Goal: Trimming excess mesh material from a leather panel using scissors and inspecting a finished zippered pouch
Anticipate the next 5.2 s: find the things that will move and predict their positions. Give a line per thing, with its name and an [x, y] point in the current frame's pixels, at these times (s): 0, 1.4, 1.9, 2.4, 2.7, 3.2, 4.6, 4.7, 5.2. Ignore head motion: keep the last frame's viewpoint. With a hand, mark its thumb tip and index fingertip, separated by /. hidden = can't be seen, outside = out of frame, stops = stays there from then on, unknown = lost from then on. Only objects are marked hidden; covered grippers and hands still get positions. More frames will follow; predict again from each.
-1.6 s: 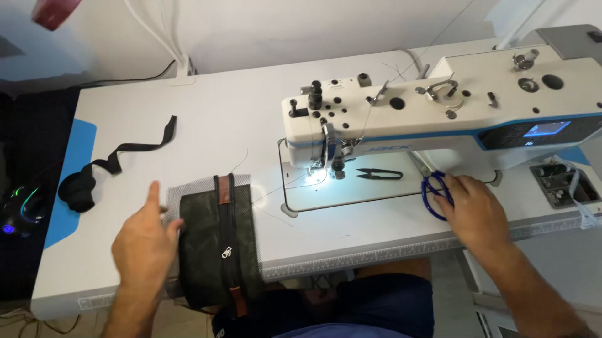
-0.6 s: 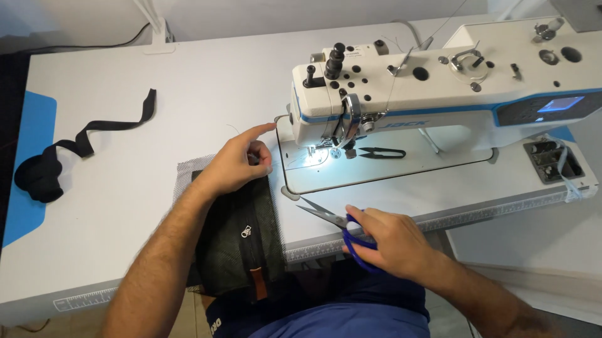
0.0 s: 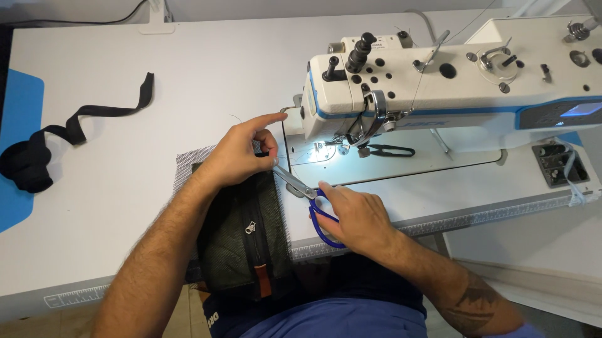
blue-handled scissors: [313, 198] [380, 274] [368, 290] [348, 300] [352, 314] [344, 313] [351, 304] stops
zippered leather pouch with mesh edging: [240, 225] [242, 235] [204, 241] [215, 240] [205, 255] [216, 259] [240, 269] stops
left hand: [273, 162]/[284, 119] [252, 296]/[260, 272] [153, 281]/[144, 271] [206, 322]/[224, 291] [183, 318]/[181, 299] [261, 269]/[260, 258] [290, 296]/[269, 279] stops
right hand: [316, 213]/[322, 184] [375, 297]/[363, 266] [361, 307]/[355, 283] [342, 327]/[335, 294] outside/[335, 307] [337, 337]/[331, 312] [343, 321]/[339, 307] stops

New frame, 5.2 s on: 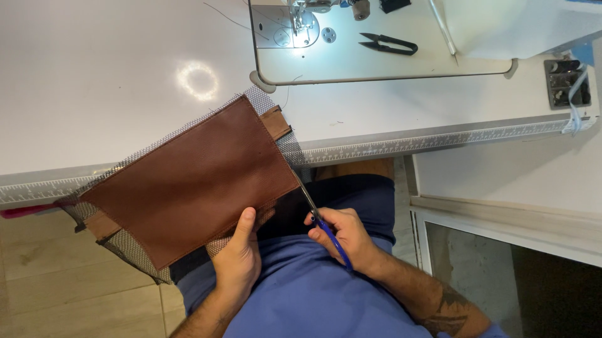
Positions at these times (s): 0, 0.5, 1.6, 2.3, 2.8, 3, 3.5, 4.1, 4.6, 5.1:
blue-handled scissors: [320, 219] [316, 213] [317, 212] [321, 207] stops
zippered leather pouch with mesh edging: [193, 182] [208, 195] [201, 203] [214, 209] [217, 211] [218, 214] [221, 213] [222, 215] [223, 216] [227, 217]
left hand: [250, 210]/[228, 192] [254, 215]/[243, 201] [256, 221]/[228, 199] [266, 236]/[250, 207] [263, 239]/[241, 212] [265, 241]/[242, 214] [270, 240]/[260, 214] [272, 243]/[257, 211] [274, 242]/[263, 214] [275, 245]/[264, 213]
right hand: [308, 231]/[308, 226] [307, 225]/[303, 220] [307, 224]/[315, 230] [321, 222]/[320, 228] [316, 223]/[315, 224] [315, 222]/[315, 222] [313, 222]/[315, 222] [311, 219]/[315, 219] [310, 216]/[318, 224] [310, 210]/[319, 221]

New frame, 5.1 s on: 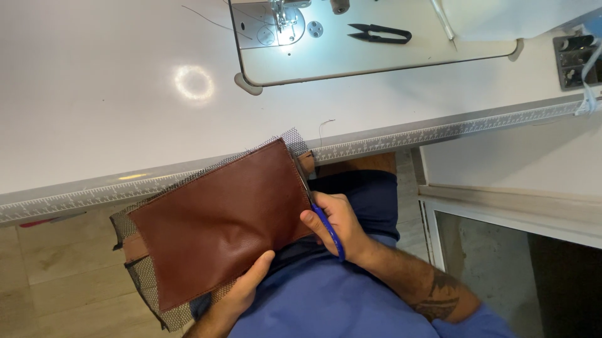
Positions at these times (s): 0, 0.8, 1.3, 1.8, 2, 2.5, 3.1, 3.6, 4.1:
blue-handled scissors: [315, 206] [316, 203] [316, 197] [333, 198] [328, 203] [312, 217] [306, 219] [299, 222] [300, 221]
zippered leather pouch with mesh edging: [222, 223] [224, 226] [226, 227] [183, 175] [170, 137] [173, 137] [167, 138] [182, 150] [185, 151]
left hand: [271, 249]/[259, 217] [272, 253]/[264, 220] [271, 256]/[266, 232] [217, 228]/[203, 208] [153, 201]/[154, 181] [240, 193]/[263, 189] [263, 179]/[259, 187] [271, 195]/[270, 212] [273, 199]/[271, 211]
right hand: [302, 214]/[314, 224] [303, 210]/[313, 218] [306, 212]/[321, 218] [325, 216]/[308, 199] [323, 221]/[306, 204] [307, 237]/[295, 220] [299, 237]/[292, 227] [291, 237]/[289, 232] [290, 234]/[290, 232]

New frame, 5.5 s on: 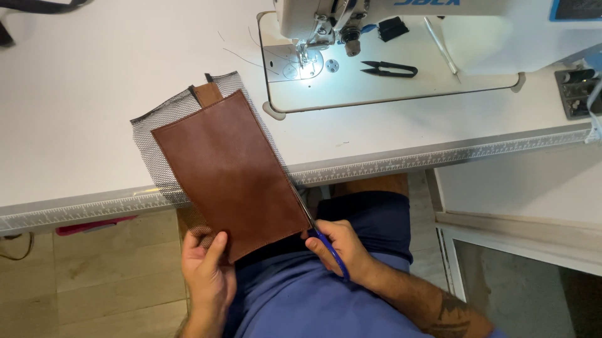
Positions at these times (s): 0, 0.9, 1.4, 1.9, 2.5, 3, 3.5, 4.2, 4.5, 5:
blue-handled scissors: [316, 232] [320, 239] [319, 245] [321, 238] [330, 243] [335, 251] [342, 252] [348, 256] stops
zippered leather pouch with mesh edging: [229, 175] [228, 191] [198, 191] [200, 196] [204, 197] [200, 193] [210, 194] [211, 205] [206, 207] [203, 213]
left hand: [224, 234]/[211, 227] [233, 244]/[197, 197] [216, 253]/[171, 204] [223, 273]/[179, 219] [225, 276]/[181, 225] [215, 275]/[172, 228] [205, 266]/[176, 231] [213, 244]/[220, 256] [215, 248]/[221, 258] [210, 255]/[167, 246]
right hand: [307, 241]/[309, 247] [321, 253]/[322, 261] [323, 260]/[304, 257] [327, 257]/[315, 252] [334, 264]/[323, 256] [337, 268]/[323, 259] [346, 273]/[312, 241] [345, 277]/[319, 247] [354, 277]/[325, 253] [345, 275]/[321, 250]

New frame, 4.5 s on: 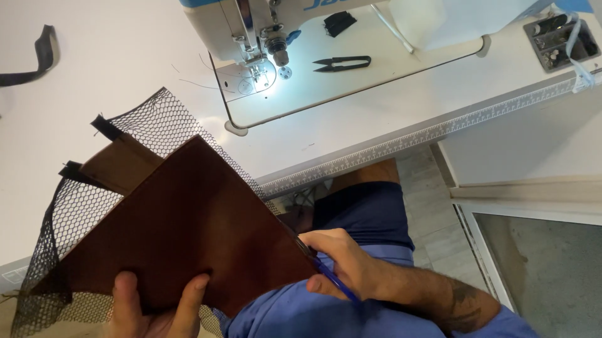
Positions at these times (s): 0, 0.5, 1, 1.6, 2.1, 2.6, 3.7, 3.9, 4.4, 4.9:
blue-handled scissors: [315, 261] [317, 262] [315, 262] [316, 257] [306, 248] [285, 244] [282, 242] [283, 236] [285, 232] [290, 232]
zippered leather pouch with mesh edging: [181, 235] [184, 239] [187, 241] [200, 240] [206, 230] [201, 233] [177, 243] [199, 244] [208, 243] [218, 240]
left hand: [197, 271]/[199, 281] [200, 277]/[151, 277] [193, 273]/[202, 287] [216, 288]/[151, 270] [221, 272]/[157, 253] [214, 273]/[152, 253] [199, 290]/[122, 271] [212, 292]/[141, 262] [214, 286]/[149, 255] [219, 281]/[158, 251]
right hand: [311, 284]/[296, 260] [308, 281]/[293, 258] [306, 280]/[289, 255] [305, 274]/[289, 249] [294, 263]/[291, 249] [272, 262]/[275, 249] [277, 267]/[280, 250] [278, 259]/[284, 246] [280, 253]/[273, 237] [277, 246]/[288, 239]

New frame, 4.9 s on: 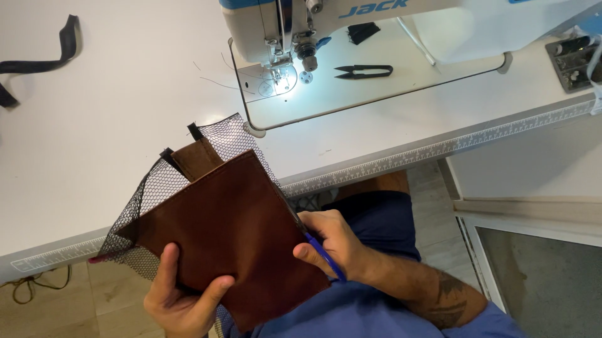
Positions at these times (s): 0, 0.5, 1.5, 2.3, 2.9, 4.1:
blue-handled scissors: [309, 237] [314, 229] [323, 218] [354, 245] [350, 238] [341, 242]
zippered leather pouch with mesh edging: [231, 239] [244, 239] [251, 251] [226, 271] [232, 276] [238, 279]
left hand: [230, 280]/[172, 246] [242, 281]/[190, 245] [245, 288]/[205, 248] [188, 328]/[186, 250] [194, 332]/[197, 255] [206, 326]/[213, 255]
right hand: [298, 250]/[304, 243] [302, 240]/[297, 232] [312, 233]/[319, 228] [358, 271]/[324, 246] [352, 262]/[322, 238] [336, 267]/[327, 243]

